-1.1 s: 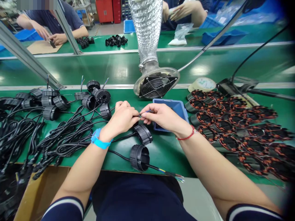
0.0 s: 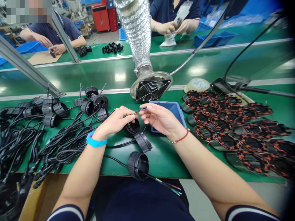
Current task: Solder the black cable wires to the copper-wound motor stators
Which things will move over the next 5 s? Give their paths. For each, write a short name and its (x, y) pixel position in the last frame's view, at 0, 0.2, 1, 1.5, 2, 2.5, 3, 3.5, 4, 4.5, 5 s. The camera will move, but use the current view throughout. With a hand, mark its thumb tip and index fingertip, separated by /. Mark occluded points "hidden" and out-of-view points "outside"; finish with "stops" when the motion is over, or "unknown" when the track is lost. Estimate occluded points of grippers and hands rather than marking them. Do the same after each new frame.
black cable with round end cap: (132, 126) (132, 126) (133, 127) (131, 136) stops
black cable with round end cap: (103, 115) (103, 115) (103, 115) (103, 115) (98, 117) (99, 117) (94, 117) (95, 117) (92, 116) (106, 120) (107, 121)
left hand: (136, 116)/(136, 123) (136, 116)/(134, 123) (139, 118)/(139, 124) (124, 109)/(128, 107) (115, 110)/(116, 113) (116, 115)/(118, 117) (113, 110)/(115, 109) (115, 109)/(115, 107) (115, 111)/(117, 113) (127, 118)/(128, 118) (122, 114)/(125, 115)
right hand: (145, 107)/(141, 107) (143, 110)/(141, 107) (149, 108)/(148, 104) (154, 116)/(153, 113) (154, 113)/(153, 114) (146, 107)/(143, 108) (122, 111)/(120, 111) (119, 97)/(117, 99) (144, 84)/(140, 85) (156, 118)/(152, 117) (157, 116)/(154, 119)

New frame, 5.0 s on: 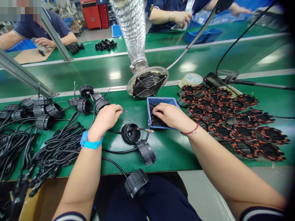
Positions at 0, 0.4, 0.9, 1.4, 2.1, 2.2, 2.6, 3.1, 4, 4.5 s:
left hand: (120, 112)/(123, 113) (119, 111)/(120, 113) (115, 107)/(116, 110) (112, 106)/(112, 107) (114, 108)/(116, 108) (114, 108)/(116, 108) (116, 108)/(117, 109) (115, 108)/(116, 108) (117, 108)/(117, 109) (118, 110)/(118, 113)
right hand: (155, 112)/(152, 115) (152, 103)/(153, 104) (127, 103)/(126, 104) (126, 105)/(124, 106) (125, 107)/(126, 107) (125, 105)/(126, 106) (125, 106)/(127, 108) (121, 108)/(121, 106) (119, 109)/(120, 105) (122, 104)/(123, 101)

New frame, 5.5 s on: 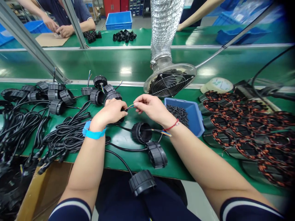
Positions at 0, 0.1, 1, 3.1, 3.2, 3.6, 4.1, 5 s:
black cable with round end cap: (109, 90) (109, 90) (109, 90) (111, 90) (111, 88) (111, 91) (118, 96) (126, 94)
left hand: (127, 113)/(127, 111) (126, 112)/(125, 113) (127, 114)/(126, 115) (111, 92)/(106, 92) (109, 89)/(107, 92) (116, 93)/(109, 95) (102, 77)/(110, 96) (134, 108)/(132, 109)
right hand: (134, 104)/(135, 105) (134, 106)/(134, 106) (137, 104)/(137, 104) (166, 110)/(164, 107) (166, 111)/(163, 107) (169, 109)/(166, 107) (168, 115)/(165, 110) (168, 108)/(165, 109)

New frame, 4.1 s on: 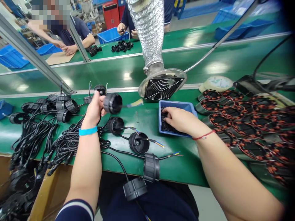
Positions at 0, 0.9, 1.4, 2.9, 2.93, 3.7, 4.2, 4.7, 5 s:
black cable with round end cap: (113, 103) (122, 101) (125, 108) (128, 131) stops
left hand: (98, 89)/(106, 104) (130, 113)/(129, 114) (130, 110)/(127, 99) (144, 119)/(142, 124) (144, 119)/(142, 123) (143, 116)/(141, 123) (145, 119)/(143, 124) stops
right hand: (165, 117)/(162, 113) (163, 111)/(161, 112) (165, 111)/(163, 113) (149, 109)/(152, 111) (149, 109)/(152, 111) (147, 114)/(147, 116) (148, 111)/(150, 113) (149, 114)/(148, 116) (151, 116)/(147, 117)

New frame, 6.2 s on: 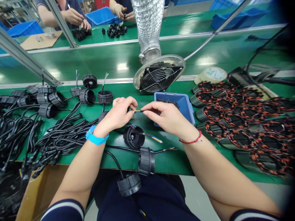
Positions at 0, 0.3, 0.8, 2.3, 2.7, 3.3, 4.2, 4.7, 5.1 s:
black cable with round end cap: (122, 126) (123, 126) (123, 113) (120, 112) stops
black cable with round end cap: (105, 97) (105, 97) (105, 97) (116, 107) stops
left hand: (131, 112)/(135, 109) (132, 112)/(137, 106) (127, 106)/(132, 95) (121, 96)/(123, 97) (118, 94)/(120, 96) (117, 94)/(119, 94) (118, 96)/(119, 96) stops
right hand: (145, 112)/(141, 113) (141, 112)/(138, 114) (160, 107)/(157, 105) (126, 90)/(126, 89) (123, 90)/(123, 89) (124, 92)/(122, 91) (125, 89)/(124, 90) (123, 94)/(121, 92) (120, 90)/(124, 90)

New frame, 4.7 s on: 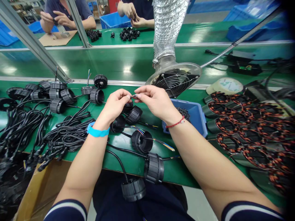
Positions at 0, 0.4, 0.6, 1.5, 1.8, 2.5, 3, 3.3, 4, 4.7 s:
black cable with round end cap: (128, 106) (127, 107) (127, 107) (126, 111) (126, 118) (123, 104) stops
black cable with round end cap: (97, 96) (97, 96) (97, 96) (97, 96) (97, 96) (92, 94) (91, 91) (93, 87) (98, 95) (101, 96)
black cable with round end cap: (100, 81) (100, 81) (100, 81) (100, 81) (100, 81) (100, 81) (100, 81) (100, 81) (100, 81) (92, 82)
left hand: (130, 97)/(131, 98) (129, 97)/(130, 99) (130, 97)/(131, 99) (129, 105)/(134, 105) (133, 109)/(136, 111) (93, 95)/(95, 87) (87, 90)/(85, 87) (86, 90)/(85, 87) (91, 102)/(91, 101) (92, 102)/(93, 103)
right hand: (136, 96)/(134, 94) (135, 92)/(138, 92) (135, 93)/(138, 95) (136, 103)/(136, 105) (158, 88)/(156, 86) (167, 117)/(165, 117) (166, 117)/(163, 115) stops

